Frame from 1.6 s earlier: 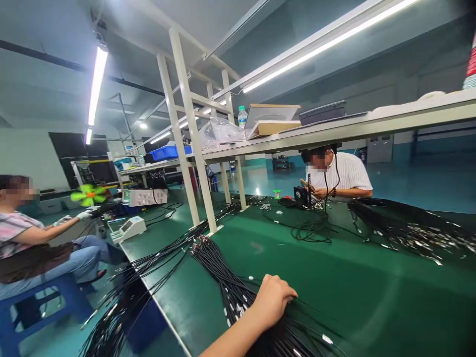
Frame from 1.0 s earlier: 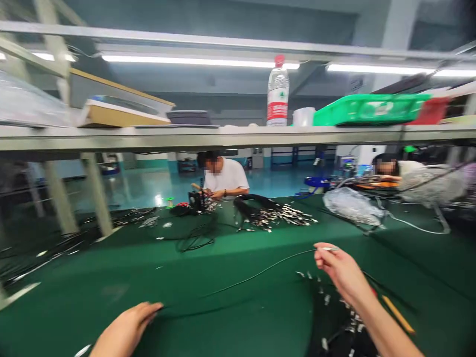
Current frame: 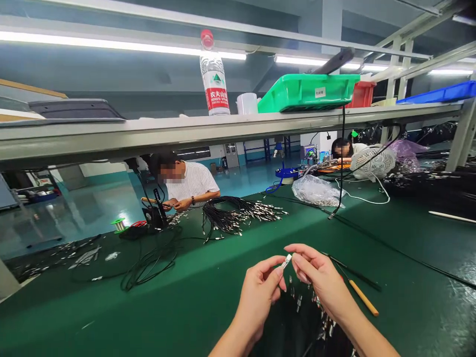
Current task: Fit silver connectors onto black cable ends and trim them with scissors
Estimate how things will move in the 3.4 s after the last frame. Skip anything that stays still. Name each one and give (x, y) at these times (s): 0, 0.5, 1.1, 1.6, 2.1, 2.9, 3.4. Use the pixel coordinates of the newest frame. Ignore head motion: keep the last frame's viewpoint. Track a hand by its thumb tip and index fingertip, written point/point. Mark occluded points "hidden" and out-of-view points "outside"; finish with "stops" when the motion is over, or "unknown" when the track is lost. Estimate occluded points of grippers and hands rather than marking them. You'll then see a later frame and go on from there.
black cable with silver connector: (283, 266) (285, 269) (292, 278) (294, 279) (293, 278) (288, 271) (289, 272)
left hand: (287, 268)/(287, 260) (286, 272)/(289, 266) (296, 277)/(303, 287) (299, 281)/(301, 289) (297, 279)/(302, 291) (290, 271)/(289, 288) (288, 270)/(290, 286)
right hand: (293, 255)/(287, 252) (290, 262)/(288, 269) (290, 259)/(300, 276) (292, 260)/(307, 276) (291, 259)/(303, 277) stops

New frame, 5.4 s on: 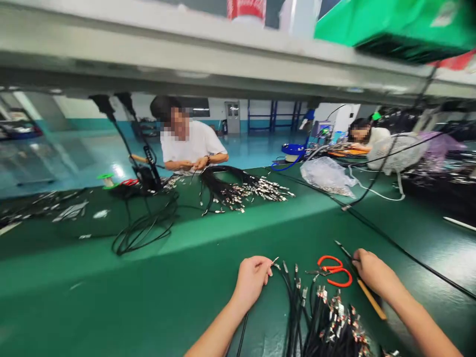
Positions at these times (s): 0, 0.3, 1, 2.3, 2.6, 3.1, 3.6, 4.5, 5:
black cable with silver connector: (249, 302) (246, 308) (231, 324) (222, 330) (222, 330) (228, 328) (231, 314) (233, 320) (224, 332)
slim black tweezer-like tool: (355, 263) (364, 255) (320, 256) (302, 297) (300, 298) (300, 294) (310, 281) (310, 278) (309, 298)
left hand: (276, 262)/(275, 271) (274, 265)/(276, 273) (265, 272)/(269, 272) (257, 276)/(256, 285) (257, 277)/(256, 286) (261, 285)/(258, 283) (265, 266)/(267, 279) (277, 273)/(280, 276) (264, 282)/(266, 284)
right hand: (356, 260)/(352, 260) (362, 246)/(356, 247) (311, 250)/(300, 242) (285, 291)/(278, 291) (283, 292)/(277, 294) (283, 287)/(276, 289) (291, 272)/(284, 266) (294, 267)/(289, 270) (291, 292)/(288, 296)

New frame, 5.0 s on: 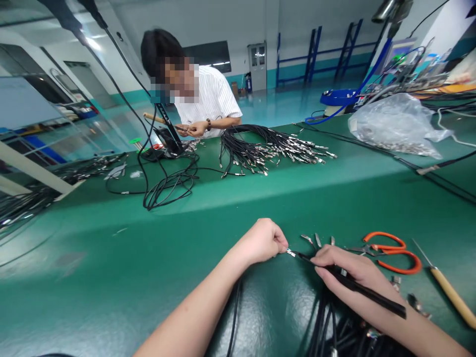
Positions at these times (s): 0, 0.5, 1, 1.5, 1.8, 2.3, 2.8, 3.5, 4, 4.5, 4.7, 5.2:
black cable with silver connector: (239, 290) (241, 287) (240, 289) (241, 290) (241, 291) (241, 291) (241, 292) (241, 294) (241, 296) (246, 268) (255, 264) (291, 252)
slim black tweezer-like tool: (350, 284) (344, 283) (343, 290) (343, 294) (345, 296) (344, 295) (345, 294) (343, 291) (342, 293) (367, 236) (366, 238) (357, 215)
left hand: (285, 251)/(288, 252) (285, 250)/(288, 252) (284, 250)/(288, 252) (283, 250)/(289, 253) (283, 251)/(289, 253) (283, 251)/(289, 253) (283, 251)/(289, 253) (282, 250)/(289, 253) (280, 251)/(290, 254) (290, 242)/(293, 244) (301, 231)/(302, 236) (328, 242)/(327, 243)
right hand: (322, 269)/(316, 272) (318, 268)/(312, 273) (313, 271)/(309, 282) (314, 273)/(308, 282) (314, 273)/(308, 283) (314, 273)/(306, 283) (313, 273)/(306, 281) (313, 272)/(309, 285) (311, 275)/(311, 289) (366, 237)/(346, 224) (376, 231)/(351, 219) (349, 234)/(339, 232)

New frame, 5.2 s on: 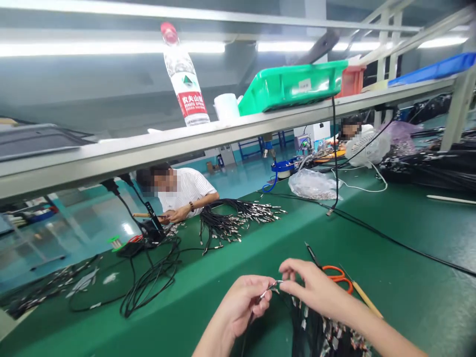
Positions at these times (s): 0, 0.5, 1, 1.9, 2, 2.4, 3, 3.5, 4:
black cable with silver connector: (257, 302) (273, 349) hidden outside outside (263, 288) (271, 291) (270, 285) (270, 286)
black cable with silver connector: hidden hidden hidden (285, 305) (280, 296) (280, 284) (288, 288) (287, 285) (285, 288)
left hand: (272, 284)/(276, 287) (286, 353)/(288, 356) unknown
right hand: (286, 275)/(284, 276) (287, 324)/outside unknown

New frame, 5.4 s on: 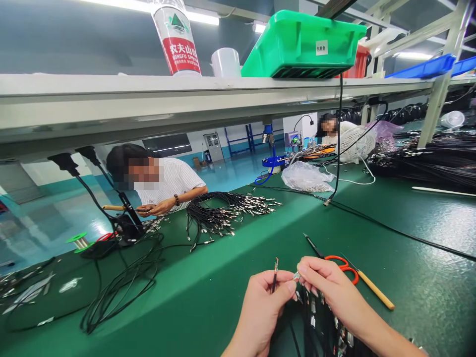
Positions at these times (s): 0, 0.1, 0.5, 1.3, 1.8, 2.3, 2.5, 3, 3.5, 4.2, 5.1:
black cable with silver connector: (274, 281) (274, 281) (281, 273) (270, 282) (270, 282) (278, 283) (279, 285) (276, 284) (271, 284) (265, 281) (259, 285)
black cable with silver connector: (294, 281) (294, 281) (288, 272) (272, 274) (272, 275) (280, 277) (282, 279) (279, 278) (274, 277) (267, 275) (261, 281)
black cable with silver connector: hidden hidden hidden (300, 287) (294, 287) (299, 286) (303, 286) (299, 282) (295, 280) (290, 277) (279, 292)
orange-handled scissors: (341, 269) (341, 269) (341, 269) (341, 269) (341, 269) (341, 269) (341, 269) (341, 269) (341, 269) (341, 269) (355, 289)
left hand: (300, 283)/(298, 283) (300, 283)/(297, 283) (292, 274)/(296, 298) (302, 289)/(290, 276) (301, 289)/(294, 288) (303, 286)/(302, 297) (309, 288)/(308, 288) (305, 285)/(306, 294) (300, 282)/(298, 281) (293, 277)/(291, 279) (282, 292)/(282, 295)
right hand: (297, 267)/(312, 286) (296, 267)/(313, 286) (300, 261)/(300, 280) (292, 271)/(298, 274) (290, 275)/(297, 282) (303, 257)/(307, 269) (302, 257)/(314, 273) (301, 263)/(314, 281) (300, 264)/(311, 280) (295, 262)/(307, 280) (357, 289)/(359, 294)

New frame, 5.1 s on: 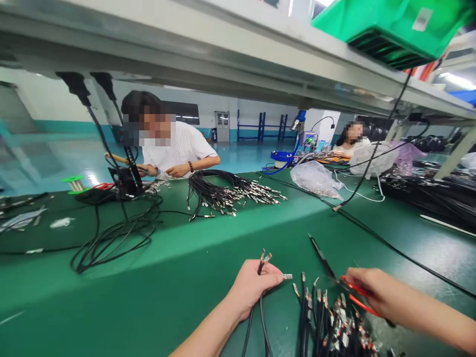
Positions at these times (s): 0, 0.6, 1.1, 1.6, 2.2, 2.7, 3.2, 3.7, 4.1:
black cable with silver connector: (260, 267) (264, 269) (265, 271) (266, 271) (266, 271) (266, 270) (266, 271) (271, 266) (278, 267)
black cable with silver connector: (263, 264) (267, 266) (269, 268) (269, 268) (269, 268) (270, 268) (270, 268) (274, 262) (281, 262)
black cable with silver connector: (281, 278) (286, 283) (286, 286) (286, 287) (288, 288) (287, 288) (287, 289) (292, 277) (301, 276)
orange-handled scissors: (354, 293) (322, 287) (321, 293) (321, 294) (323, 294) (321, 293) (322, 296) (320, 266) (325, 269)
left hand: (285, 279)/(283, 281) (288, 287)/(287, 287) (289, 290)/(289, 290) (289, 292)/(289, 291) (291, 292)/(289, 291) (290, 292)/(290, 291) (290, 292)/(289, 291) (293, 277)/(290, 282) (302, 275)/(296, 283)
right hand: (354, 292)/(355, 297) (317, 293)/(320, 294) (314, 301)/(317, 300) (313, 300)/(320, 302) (315, 301)/(321, 301) (315, 301)/(317, 297) (314, 303)/(321, 302) (305, 271)/(310, 267) (305, 272)/(309, 267)

